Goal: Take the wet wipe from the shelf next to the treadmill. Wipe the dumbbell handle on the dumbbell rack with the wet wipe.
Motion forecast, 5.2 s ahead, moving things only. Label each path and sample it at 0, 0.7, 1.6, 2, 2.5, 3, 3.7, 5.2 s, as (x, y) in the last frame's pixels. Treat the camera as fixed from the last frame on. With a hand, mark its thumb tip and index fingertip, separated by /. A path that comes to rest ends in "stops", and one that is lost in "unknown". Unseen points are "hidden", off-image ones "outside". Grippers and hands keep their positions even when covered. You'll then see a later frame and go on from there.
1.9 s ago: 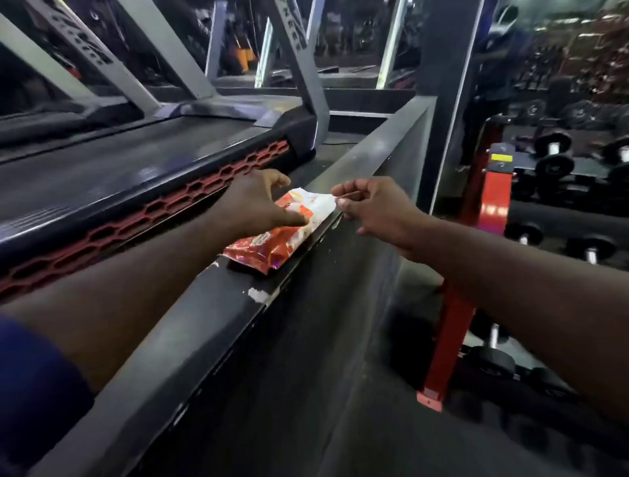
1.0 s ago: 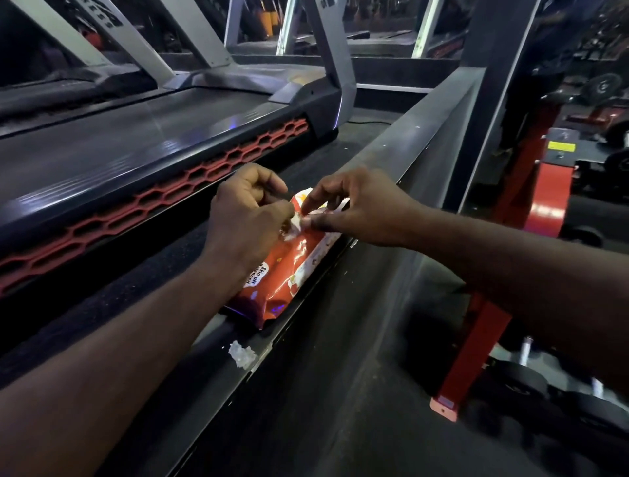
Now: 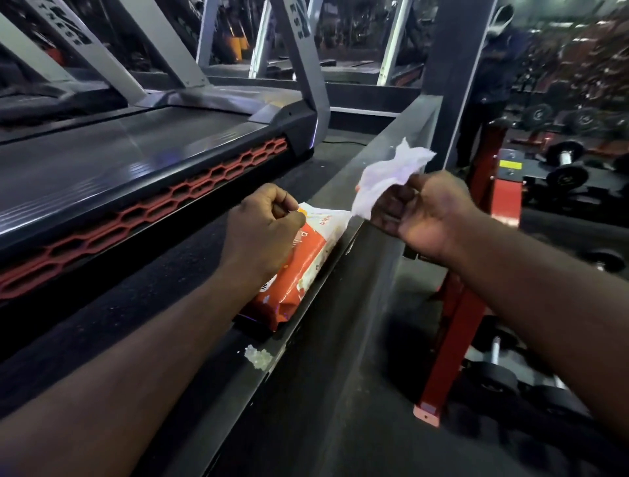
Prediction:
white wet wipe: (390, 175) outside outside outside outside outside (602, 162) (561, 158)
left hand: (298, 212)/(299, 212) outside outside outside outside outside (587, 163)/(575, 156) (574, 167)/(560, 160)
right hand: (407, 180)/(385, 173) outside outside outside outside outside (603, 158)/(599, 159) (574, 163)/(566, 156)

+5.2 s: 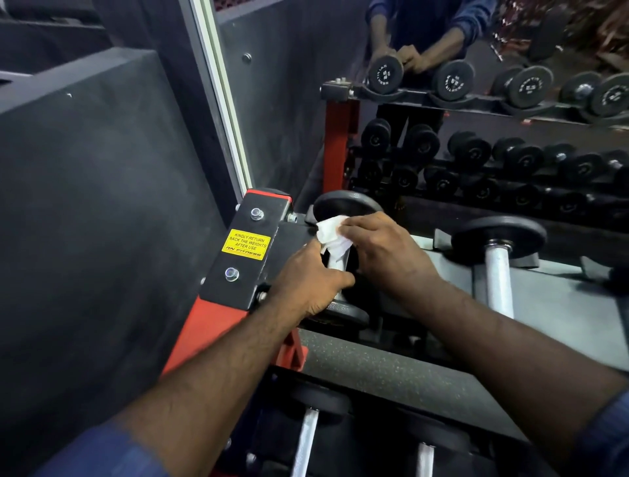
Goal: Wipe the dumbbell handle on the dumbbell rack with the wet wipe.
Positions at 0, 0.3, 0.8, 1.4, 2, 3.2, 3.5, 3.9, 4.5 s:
white wet wipe: (334, 236) (329, 225) (337, 233) (342, 231) (356, 239) (328, 240) (332, 234) (325, 253) (332, 240)
left hand: (351, 273)/(334, 240) (335, 262)/(313, 214) (319, 205)/(323, 198) (321, 205)/(324, 196) (316, 206)/(321, 196) stops
right hand: (360, 249)/(345, 231) (355, 236)/(342, 224) (363, 236)/(350, 219) (364, 235)/(353, 220) (354, 245)/(349, 238) (330, 232)/(336, 234) (341, 238)/(335, 230) (353, 260)/(330, 247) (354, 253)/(337, 239)

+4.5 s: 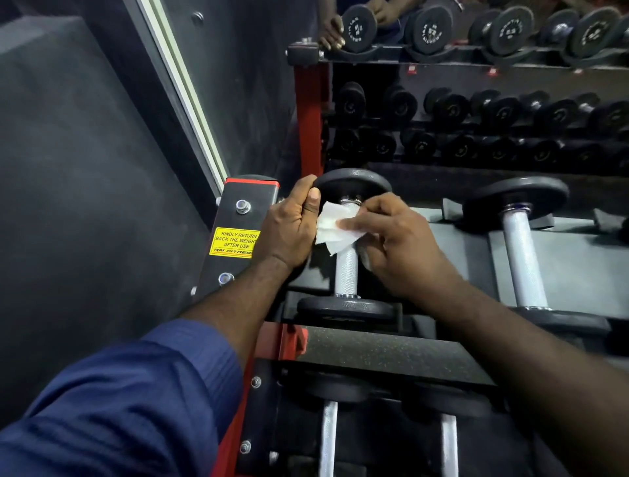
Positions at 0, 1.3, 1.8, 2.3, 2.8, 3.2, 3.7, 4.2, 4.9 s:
white wet wipe: (337, 227) (341, 232) (320, 281) (329, 286) (404, 305) (401, 310) (368, 287) (360, 285) (321, 285)
right hand: (363, 239)/(344, 225) (362, 241)/(347, 228) (345, 275)/(324, 278) (344, 269)/(320, 271) (331, 285)/(328, 284) (332, 288)/(329, 285) (388, 292)/(368, 298) (369, 299)/(357, 280) (324, 278)/(335, 287)

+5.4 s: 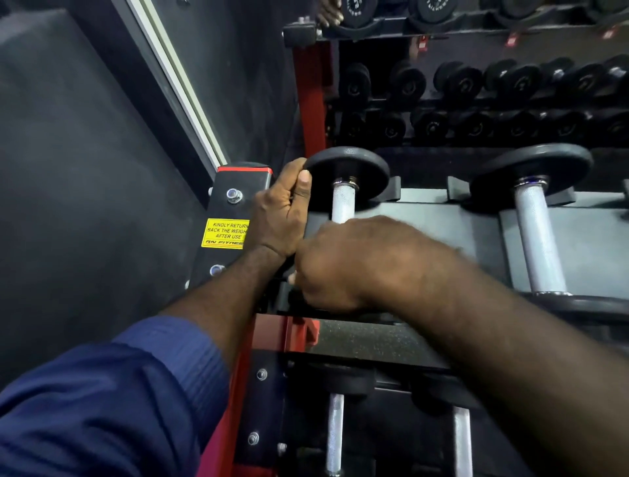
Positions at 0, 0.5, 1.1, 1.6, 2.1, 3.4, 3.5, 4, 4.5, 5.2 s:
white wet wipe: (293, 278) (297, 270) (362, 269) (355, 262) (350, 234) (344, 189) (332, 188) (359, 203) (465, 190) (561, 186)
left hand: (299, 172)/(303, 159) (298, 173)/(302, 162) (299, 171)/(302, 159) (299, 172)/(301, 159) (302, 172)/(305, 157) (304, 171)/(308, 158) (306, 172)/(309, 159) (308, 170)/(308, 157) (436, 134)/(441, 119) (606, 122)/(528, 179)
right hand: (295, 277)/(307, 276) (290, 282)/(314, 285) (352, 273)/(348, 263) (347, 276)/(339, 254) (352, 241)/(346, 230) (347, 183)/(347, 176) (330, 193)/(327, 184) (355, 225)/(346, 206) (449, 230)/(464, 206) (582, 198)/(568, 183)

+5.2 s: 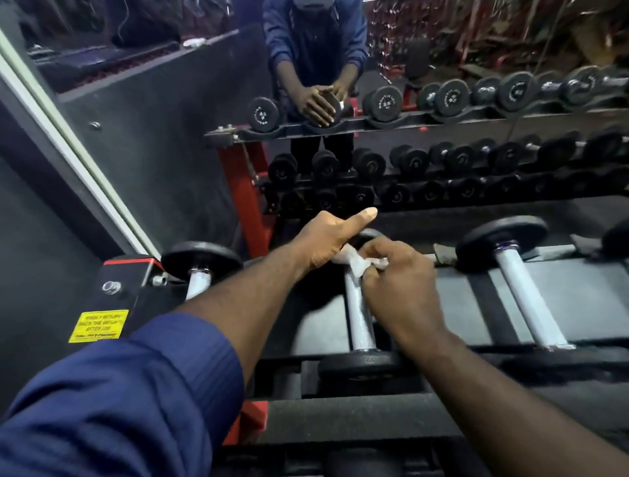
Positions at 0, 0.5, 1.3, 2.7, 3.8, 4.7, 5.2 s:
left hand: (376, 211)/(348, 253) (374, 208)/(357, 249) (363, 209)/(361, 245) (361, 208)/(342, 251) (361, 207)/(353, 251) (360, 210)/(340, 245) (360, 209)/(337, 244)
right hand: (374, 268)/(361, 257) (376, 265)/(371, 249) (370, 265)/(367, 252) (362, 257)/(371, 289) (369, 268)/(365, 264) (362, 290)/(336, 270) (332, 293)/(343, 292)

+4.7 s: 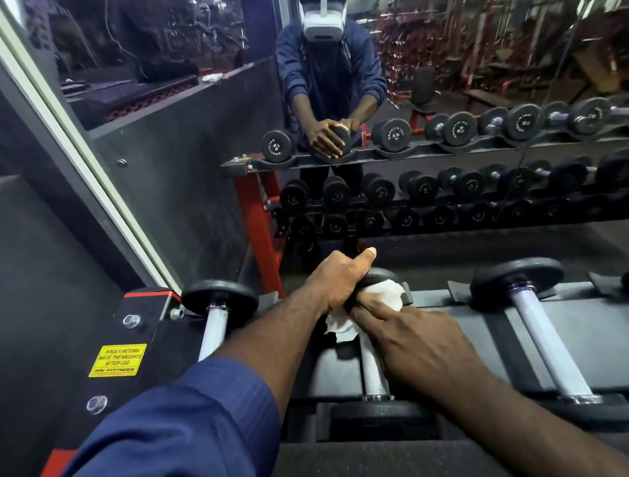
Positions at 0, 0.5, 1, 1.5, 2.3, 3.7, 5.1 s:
white wet wipe: (366, 305) (363, 297) (353, 312) (380, 305) (376, 306) (379, 370) (359, 322)
left hand: (374, 249)/(354, 283) (374, 248)/(351, 282) (371, 247)/(343, 284) (374, 247)/(350, 287) (373, 248)/(350, 287) (426, 265)/(382, 288) (419, 277)/(387, 292)
right hand: (378, 333)/(351, 310) (348, 334)/(358, 332) (368, 317)/(360, 298) (356, 320)/(352, 313) (372, 317)/(364, 331) (389, 366)/(371, 355) (362, 343)/(351, 309)

